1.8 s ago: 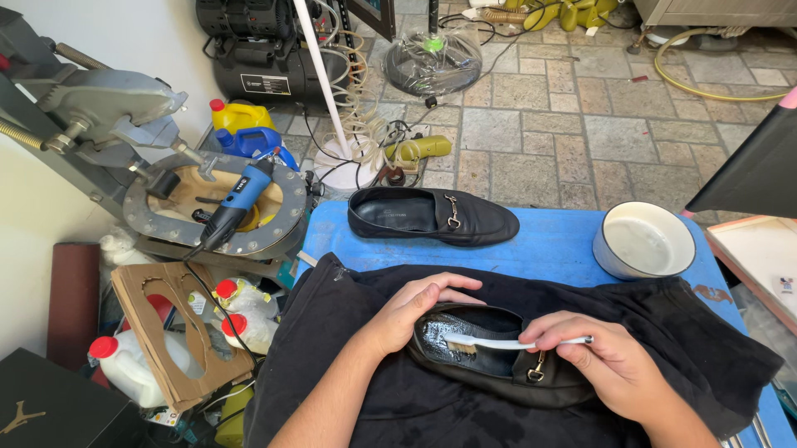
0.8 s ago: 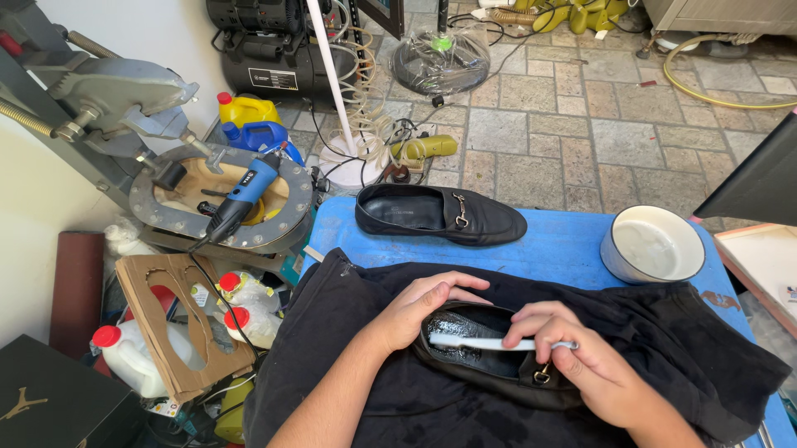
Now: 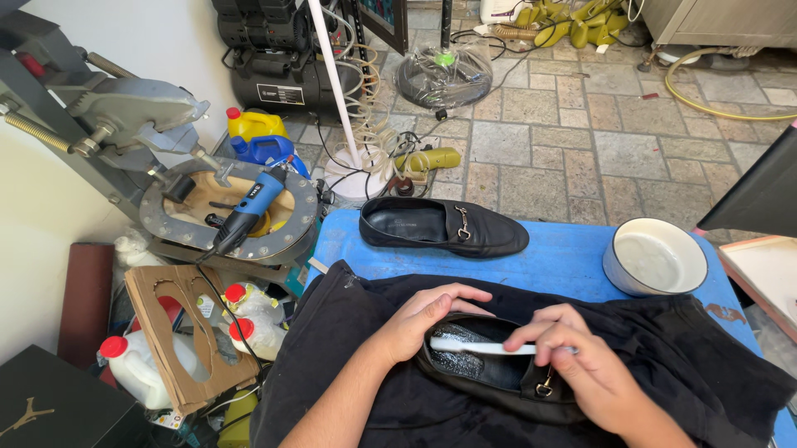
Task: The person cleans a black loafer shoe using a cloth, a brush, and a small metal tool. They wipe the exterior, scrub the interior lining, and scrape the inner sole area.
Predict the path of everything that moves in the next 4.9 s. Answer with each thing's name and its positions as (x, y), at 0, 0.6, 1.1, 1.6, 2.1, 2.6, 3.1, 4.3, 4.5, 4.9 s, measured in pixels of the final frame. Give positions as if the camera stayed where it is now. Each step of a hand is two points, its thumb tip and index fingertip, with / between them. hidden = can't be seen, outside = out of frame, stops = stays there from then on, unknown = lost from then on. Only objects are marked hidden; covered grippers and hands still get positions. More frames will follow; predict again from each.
white toothbrush-style brush: (501, 347) (513, 338) (492, 343) (511, 354) (536, 356) (493, 341) (492, 353) (542, 355) (536, 354) (515, 365)
left hand: (447, 295)/(487, 298) (447, 292)/(485, 298) (448, 295)/(485, 299) (447, 295)/(485, 299) (447, 295)/(483, 297) (447, 294)/(483, 296) (447, 296)/(486, 298) (460, 333)/(486, 303) (454, 340)/(485, 307) (464, 331)/(485, 307)
right hand: (555, 351)/(548, 364) (556, 346)/(546, 351) (541, 359)/(534, 362) (557, 352)/(547, 364) (582, 346)/(572, 359) (545, 362)/(538, 362) (542, 359)/(527, 362) (609, 350)/(578, 355) (593, 369)/(567, 366) (560, 407)/(552, 392)

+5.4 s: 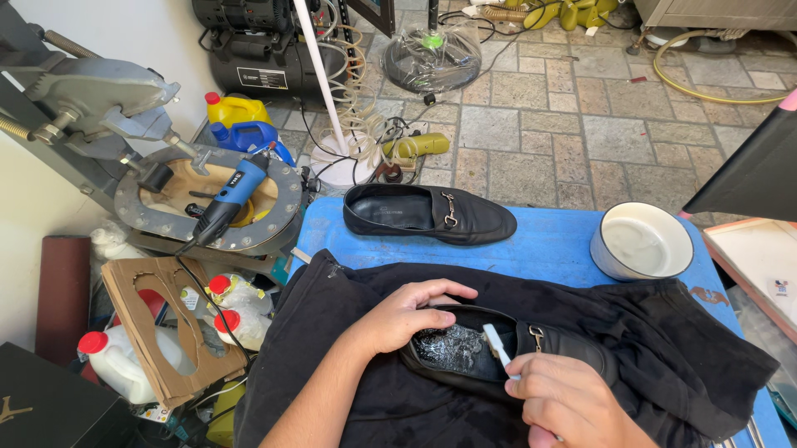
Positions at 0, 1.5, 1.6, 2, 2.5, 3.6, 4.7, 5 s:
black loafer with metal buckle: (508, 352) (508, 353) (509, 356) (507, 356) (506, 355) (489, 354) stops
white toothbrush-style brush: (507, 365) (467, 374) (472, 369) (464, 359) (448, 385) (499, 343) (490, 364) (483, 361)
left hand: (453, 323)/(474, 297) (454, 315)/(475, 299) (452, 303)/(473, 299) (444, 291)/(473, 297) (443, 293)/(472, 296) (448, 294)/(473, 296) (455, 304)/(474, 300) (455, 304)/(475, 299)
right hand: (520, 443)/(536, 411) (438, 394)/(443, 373) (446, 385)/(454, 363) (426, 388)/(434, 366) (406, 399)/(420, 382) (538, 366)/(524, 363) (525, 372)/(511, 373) (521, 374)/(511, 375)

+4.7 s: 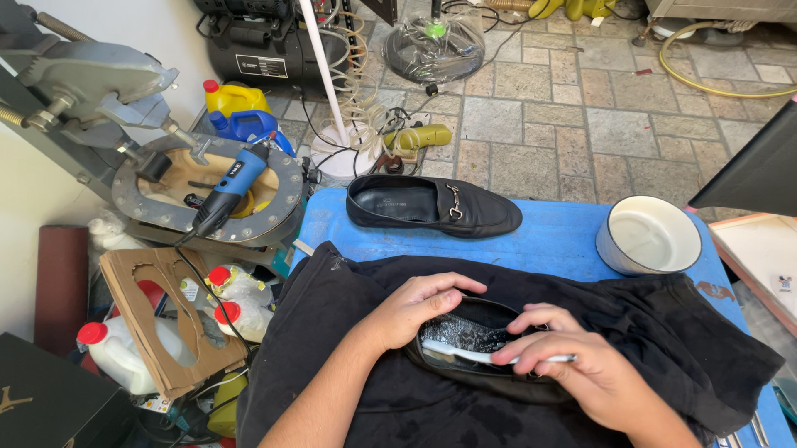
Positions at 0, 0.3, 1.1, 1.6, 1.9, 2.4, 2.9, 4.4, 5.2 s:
black loafer with metal buckle: (498, 348) (496, 348) (498, 347) (519, 348) (512, 345) (513, 339) (503, 339) (491, 295) (490, 296)
white toothbrush-style brush: (494, 357) (487, 354) (513, 335) (547, 425) (509, 441) stops
black cloth garment: (506, 368) (506, 368) (506, 368) (506, 368) (506, 368) (490, 366) (447, 377) (452, 369) (455, 375)
left hand: (461, 297)/(480, 293) (462, 297)/(480, 293) (461, 294)/(481, 292) (434, 320)/(482, 289) (427, 310)/(468, 274) (439, 302)/(478, 283) (432, 271)/(470, 282) (424, 260)/(464, 259) (432, 307)/(456, 250)
right hand: (531, 366)/(517, 367) (527, 368)/(517, 369) (552, 355)/(541, 352) (589, 424)/(593, 404) (645, 429)/(672, 424) (748, 374)/outside (564, 352)/(578, 331) (451, 354)/(439, 331) (464, 392)/(439, 362)

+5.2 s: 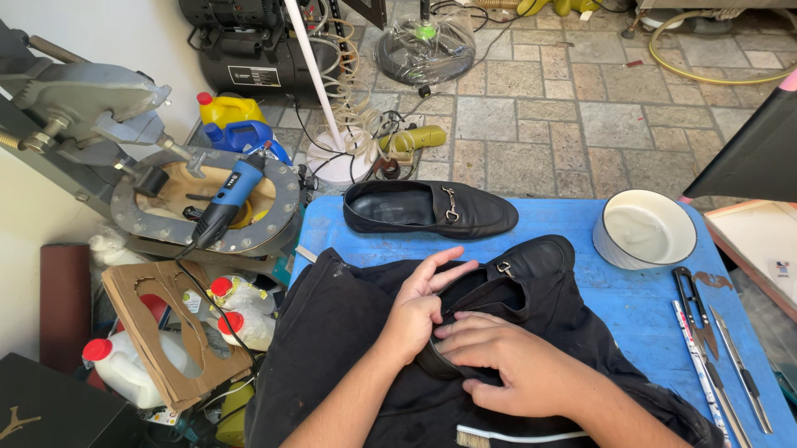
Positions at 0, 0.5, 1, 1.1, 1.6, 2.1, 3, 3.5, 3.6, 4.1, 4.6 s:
black loafer with metal buckle: (494, 296) (494, 297) (493, 296) (493, 297) (499, 302) (502, 304) (495, 310) (511, 317) (514, 322) (501, 316) (489, 332)
white toothbrush-style brush: (523, 438) (523, 438) (523, 438) (523, 438) (523, 438) (523, 438) (523, 438) (523, 438) (523, 438) (523, 438) (558, 422)
black cloth garment: (463, 376) (463, 377) (464, 377) (463, 377) (465, 379) (468, 381) (491, 377) (511, 369) stops
left hand: (437, 309)/(459, 251) (435, 316)/(466, 254) (434, 318)/(467, 256) (434, 317)/(464, 254) (434, 299)/(457, 252) (443, 303)/(463, 256) (452, 311)/(472, 276) (474, 335)/(494, 292) (483, 344)/(495, 292) (451, 349)/(485, 274) (502, 319)/(498, 271)
right hand: (473, 392)/(447, 363) (475, 381)/(466, 316) (497, 358)/(479, 288) (505, 362)/(481, 312) (483, 393)/(446, 363) (489, 378)/(455, 343) (717, 352)/(724, 337) (746, 397)/(763, 368) (716, 396)/(729, 363) (690, 411)/(694, 388) (584, 433)/(589, 415)

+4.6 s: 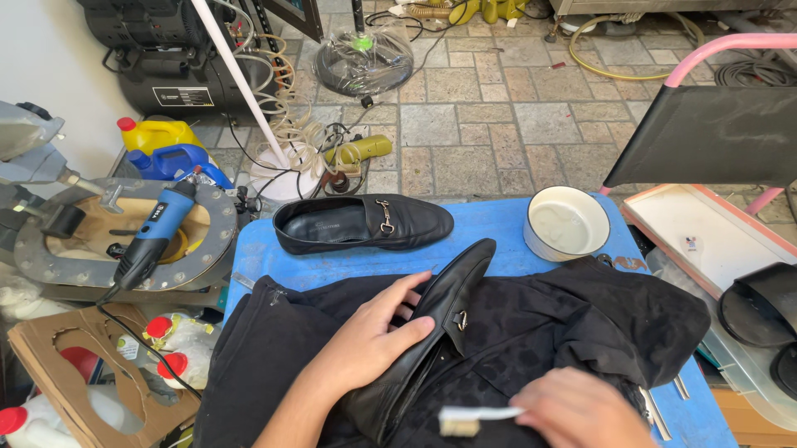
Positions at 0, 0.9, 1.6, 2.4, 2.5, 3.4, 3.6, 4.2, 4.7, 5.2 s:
black loafer with metal buckle: (421, 339) (422, 337) (400, 357) (388, 357) (387, 357) (385, 365) stops
white toothbrush-style brush: (508, 412) (539, 227) (620, 224) (637, 231) (636, 253) (455, 384) (435, 436) (431, 411) (432, 422) (458, 398)
left hand: (430, 325)/(427, 276) (476, 269)/(489, 231) (400, 289)/(396, 236) (381, 288)/(386, 239) (381, 287)/(387, 238) (391, 291)/(394, 240) (387, 286)/(390, 236) (387, 288)/(392, 239) (388, 292)/(395, 241) (385, 296)/(395, 241)
right hand: (523, 423)/(525, 405) (546, 260)/(546, 244) (641, 223)/(637, 216) (662, 244)/(649, 241) (671, 266)/(655, 264) (456, 413)/(459, 402) outside/(429, 441) outside/(430, 442) outside outside/(474, 431)

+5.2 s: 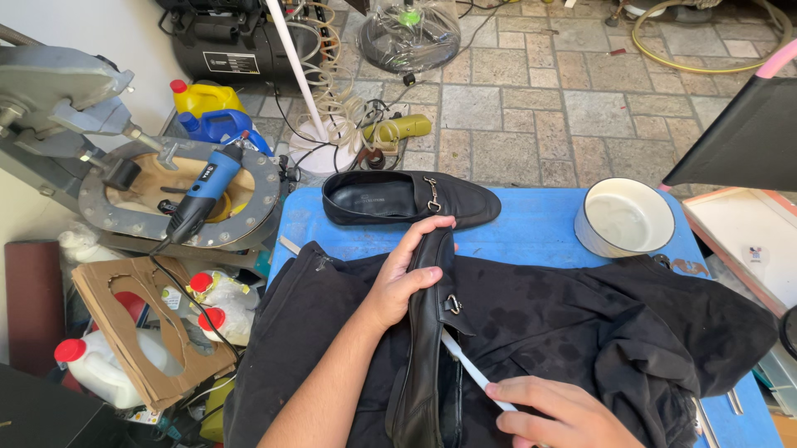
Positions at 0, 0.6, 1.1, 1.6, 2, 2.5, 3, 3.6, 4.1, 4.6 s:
black loafer with metal buckle: (428, 343) (429, 339) (442, 320) (442, 322) (425, 333) (425, 337) (425, 337) (424, 340) (420, 343) (417, 346)
white toothbrush-style brush: (488, 387) (535, 373) (676, 229) (717, 235) (616, 364) (508, 400) (503, 393) (479, 386) (476, 380) (458, 390)
right hand: (515, 438)/(514, 420) (583, 386)/(572, 397) (711, 230)/(687, 236) (773, 241)/(742, 243) (699, 376)/(663, 367) (542, 419)/(536, 423) (536, 397)/(523, 402) (506, 363)/(500, 377) (504, 361)/(498, 377) (489, 370)/(481, 386)

